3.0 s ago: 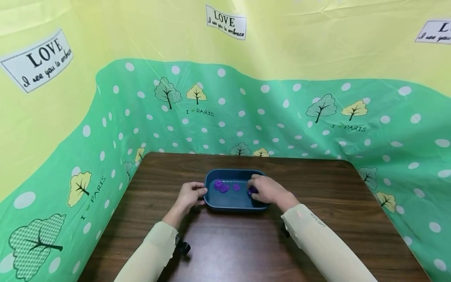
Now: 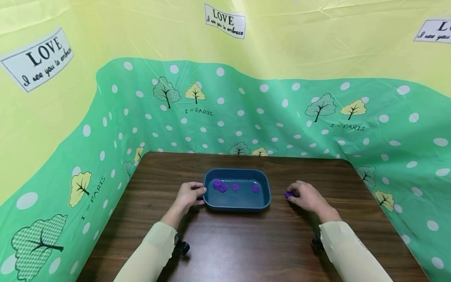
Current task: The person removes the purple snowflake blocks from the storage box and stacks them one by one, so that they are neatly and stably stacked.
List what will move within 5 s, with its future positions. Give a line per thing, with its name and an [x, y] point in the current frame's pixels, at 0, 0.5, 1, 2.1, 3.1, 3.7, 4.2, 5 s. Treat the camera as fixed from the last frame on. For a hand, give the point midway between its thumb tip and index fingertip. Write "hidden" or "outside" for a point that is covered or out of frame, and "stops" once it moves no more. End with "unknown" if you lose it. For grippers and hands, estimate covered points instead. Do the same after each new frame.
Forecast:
right hand: [296, 196] [296, 197] [296, 196] [277, 179] [254, 186] [253, 190] stops

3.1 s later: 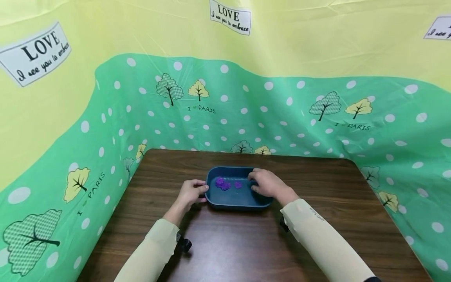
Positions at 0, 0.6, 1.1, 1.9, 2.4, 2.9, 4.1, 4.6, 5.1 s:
purple snowflake block: hidden hidden hidden hidden [255, 184] [257, 183] [276, 182] [291, 186] [293, 192]
right hand: [257, 185] [256, 189] [258, 188] [258, 190] [258, 188] [259, 186] [280, 184] [295, 188] [300, 192]

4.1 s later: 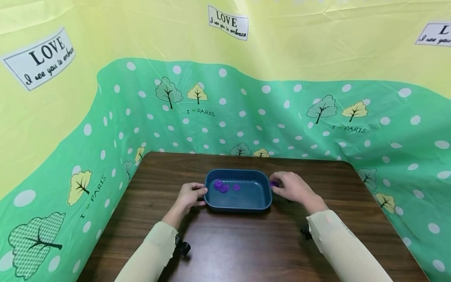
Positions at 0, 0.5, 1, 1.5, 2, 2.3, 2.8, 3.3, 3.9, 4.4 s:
purple snowflake block: [274, 184] [289, 188] [291, 193] stops
right hand: [278, 185] [293, 190] [298, 193] [296, 196] [296, 196] [297, 195] [293, 180] [272, 176] [253, 182] [245, 188]

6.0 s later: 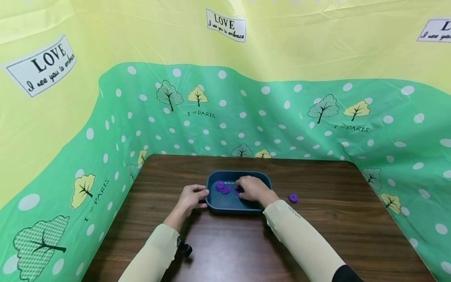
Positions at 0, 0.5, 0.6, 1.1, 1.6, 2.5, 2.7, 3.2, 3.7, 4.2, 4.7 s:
purple snowflake block: [238, 190] [239, 189] [240, 188] [245, 186] [254, 183] [274, 184] [279, 185] [287, 188] [292, 193] stops
right hand: [244, 193] [244, 191] [245, 190] [251, 188] [259, 185] [281, 186] [285, 187] [293, 190] [300, 195] stops

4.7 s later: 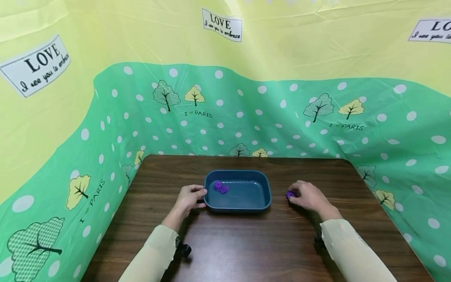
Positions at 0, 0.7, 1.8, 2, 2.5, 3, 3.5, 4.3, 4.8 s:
right hand: [297, 196] [297, 196] [274, 178] [265, 179] [249, 183] [237, 188] [229, 191] stops

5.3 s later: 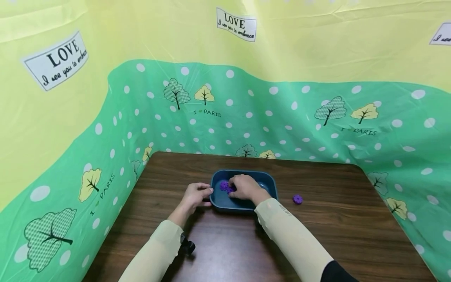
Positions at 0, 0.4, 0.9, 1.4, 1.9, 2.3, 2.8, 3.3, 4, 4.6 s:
purple snowflake block: [230, 188] [233, 188] [242, 187] [252, 184] [267, 183] [282, 183] [295, 189] [300, 195] [298, 198] [298, 199]
right hand: [235, 191] [237, 192] [246, 189] [257, 187] [272, 185] [288, 184] [301, 191] [307, 197] [306, 201] [305, 201]

